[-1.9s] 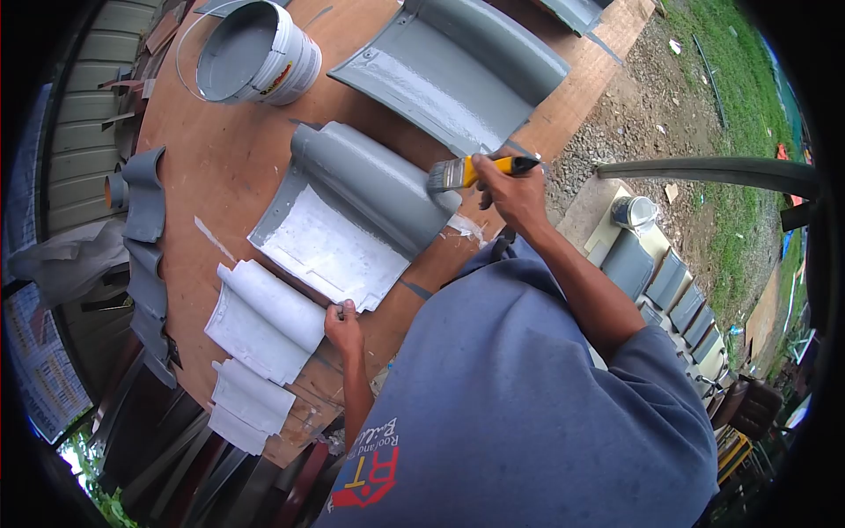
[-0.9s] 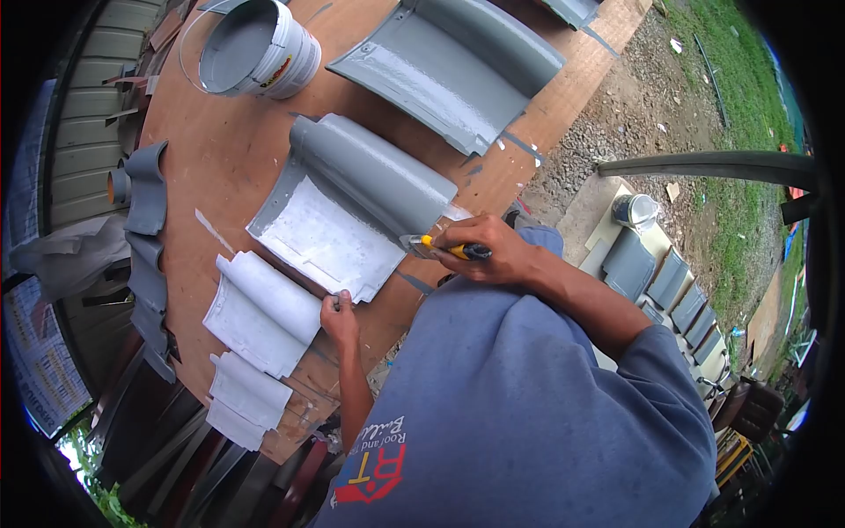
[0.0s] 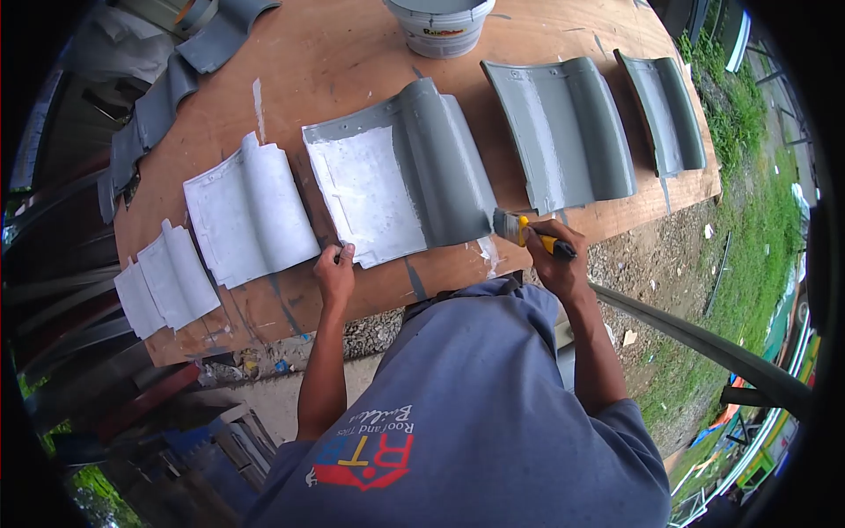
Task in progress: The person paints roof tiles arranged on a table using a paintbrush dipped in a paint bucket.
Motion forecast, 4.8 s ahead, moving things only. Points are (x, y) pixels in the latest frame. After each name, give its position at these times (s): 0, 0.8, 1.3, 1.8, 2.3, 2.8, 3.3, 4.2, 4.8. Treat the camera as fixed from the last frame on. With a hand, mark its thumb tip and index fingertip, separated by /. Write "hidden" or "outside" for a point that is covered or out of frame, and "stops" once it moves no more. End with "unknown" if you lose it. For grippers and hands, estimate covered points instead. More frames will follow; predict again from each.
yellow-handled paintbrush: (531, 234) (408, 107) (413, 190) (392, 173) outside outside outside (353, 197) (308, 129)
left hand: (351, 243)/(342, 257) (348, 257)/(353, 268) (351, 260)/(354, 267) stops
right hand: (527, 233)/(531, 229) (416, 117)/(400, 106) (413, 196)/(422, 184) (398, 176)/(393, 175) outside outside outside (361, 198)/(353, 189) (314, 135)/(308, 125)

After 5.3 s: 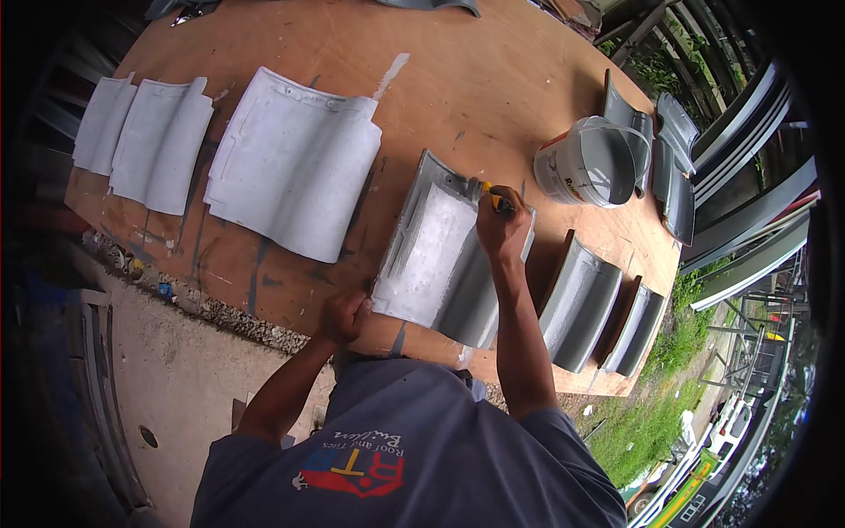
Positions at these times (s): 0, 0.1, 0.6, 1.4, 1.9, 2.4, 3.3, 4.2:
yellow-handled paintbrush: (490, 193) (480, 196) (450, 208) (454, 206) (575, 210) (621, 170) (459, 250) (449, 236)
right hand: (488, 193)/(490, 191) (476, 197)/(479, 193) (448, 214)/(453, 202) (454, 215)/(456, 203) (578, 218)/(578, 208) (626, 161)/(625, 174) (458, 262)/(460, 248) (449, 246)/(450, 235)

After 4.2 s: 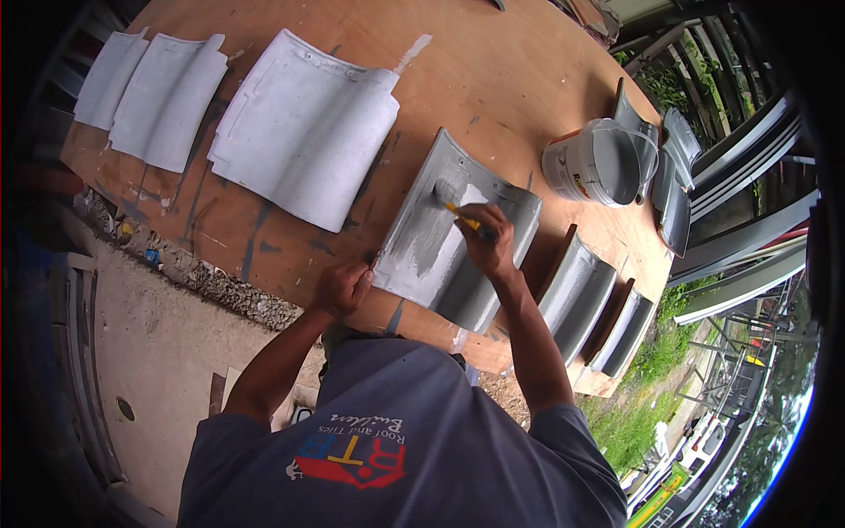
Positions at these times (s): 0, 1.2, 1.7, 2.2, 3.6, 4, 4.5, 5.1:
yellow-handled paintbrush: (461, 214) (512, 192) (448, 275) (490, 205) (443, 236) (435, 254) (425, 242) (410, 296)
left hand: (371, 274)/(365, 277) (371, 275)/(366, 276) (371, 274)/(364, 276) (370, 274)/(365, 275) (363, 270)/(366, 266) (366, 271)/(369, 262) (364, 271)/(368, 262) (360, 261)/(362, 255)
right hand: (459, 224)/(462, 213) (510, 196)/(514, 187) (449, 283)/(446, 271) (492, 213)/(492, 201) (445, 246)/(449, 230) (436, 266)/(436, 251) (422, 253)/(425, 239) (408, 303)/(413, 290)

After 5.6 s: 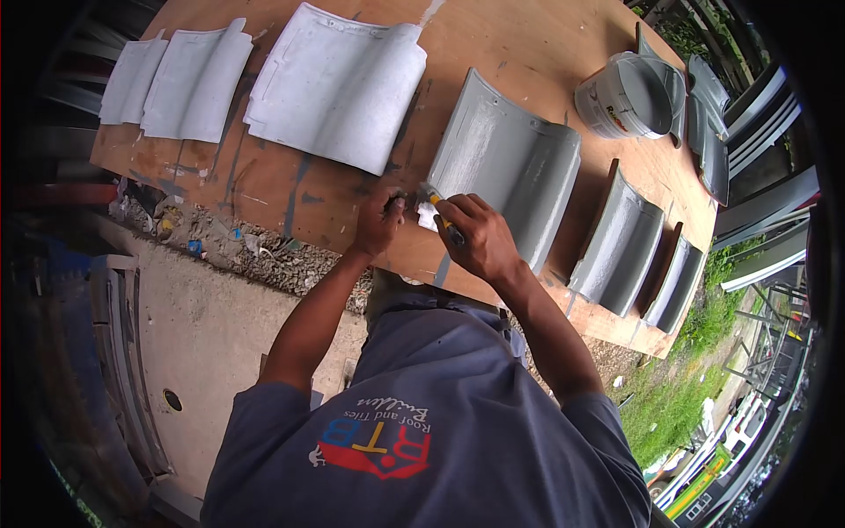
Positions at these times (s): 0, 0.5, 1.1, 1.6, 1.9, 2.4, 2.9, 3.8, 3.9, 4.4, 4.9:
yellow-handled paintbrush: (441, 214) (467, 199) (443, 232) (452, 225) (446, 231) (477, 248) (464, 240) (496, 178) (504, 174) (475, 233) (462, 270)
right hand: (446, 225)/(441, 206) (464, 208)/(467, 193) (448, 246)/(447, 235) (450, 233)/(451, 219) (446, 238)/(448, 227) (474, 251)/(477, 248) (461, 247)/(465, 235) (495, 185)/(499, 175) (501, 183)/(504, 169) (480, 245)/(479, 231) (471, 285)/(465, 268)

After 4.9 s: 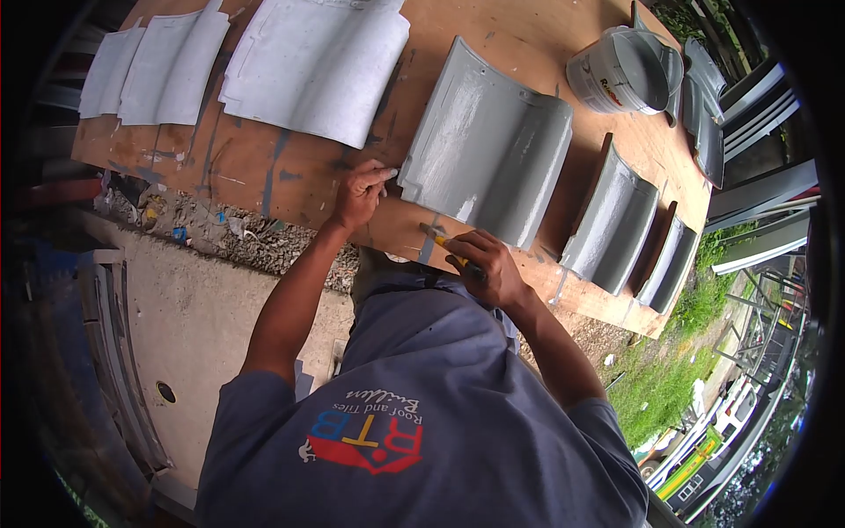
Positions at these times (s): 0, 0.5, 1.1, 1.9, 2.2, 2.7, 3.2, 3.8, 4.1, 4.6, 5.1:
yellow-handled paintbrush: (448, 246) (495, 198) (460, 244) (544, 315) (532, 299) (528, 308) (524, 293) (470, 272) (489, 297) (470, 274) (434, 257)
left hand: (384, 176)/(396, 173) (385, 177)/(397, 174) (387, 179)/(397, 177) (376, 192)/(383, 184) (370, 186)/(372, 167) (374, 189)/(374, 171) (375, 190)/(378, 173) stops
right hand: (458, 261)/(451, 243) (496, 207)/(492, 192) (470, 265)/(462, 245) (553, 319)/(548, 313) (539, 299)/(532, 294) (535, 308)/(527, 302) (527, 297)/(521, 293) (468, 272)/(467, 270) (491, 307)/(485, 298) (473, 277)/(468, 273) (442, 263)/(436, 259)

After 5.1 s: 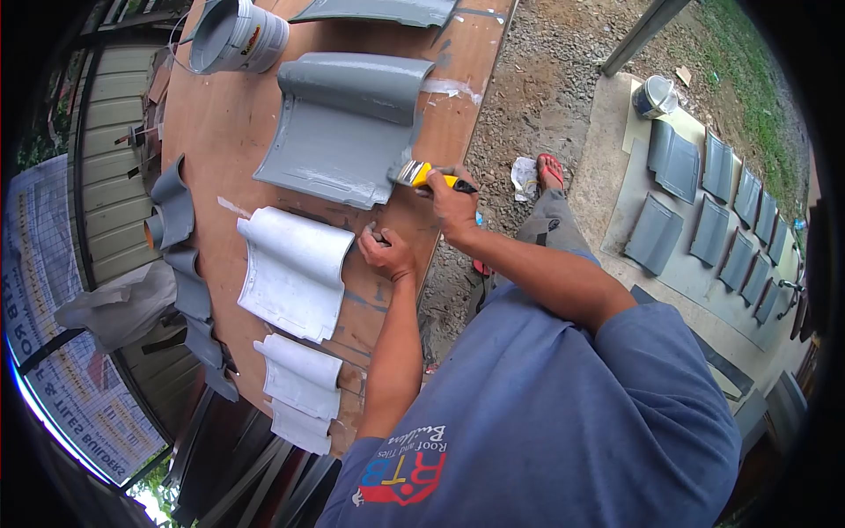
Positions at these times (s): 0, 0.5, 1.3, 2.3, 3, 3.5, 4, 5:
yellow-handled paintbrush: (428, 176) (411, 212) (390, 209) (406, 162) (289, 105) (293, 77) (387, 55) outside
left hand: (383, 230)/(370, 224) (384, 230)/(371, 226) (381, 230)/(368, 227) (382, 235)/(371, 228) (379, 234)/(368, 230) (380, 234)/(367, 230) (384, 234)/(369, 230) (170, 40)/(169, 47)
right hand: (432, 168)/(432, 172) (419, 200)/(423, 202) (389, 212)/(391, 207) (417, 172)/(415, 156) (295, 109)/(287, 107) (305, 75)/(291, 72) (400, 50)/(384, 47) outside

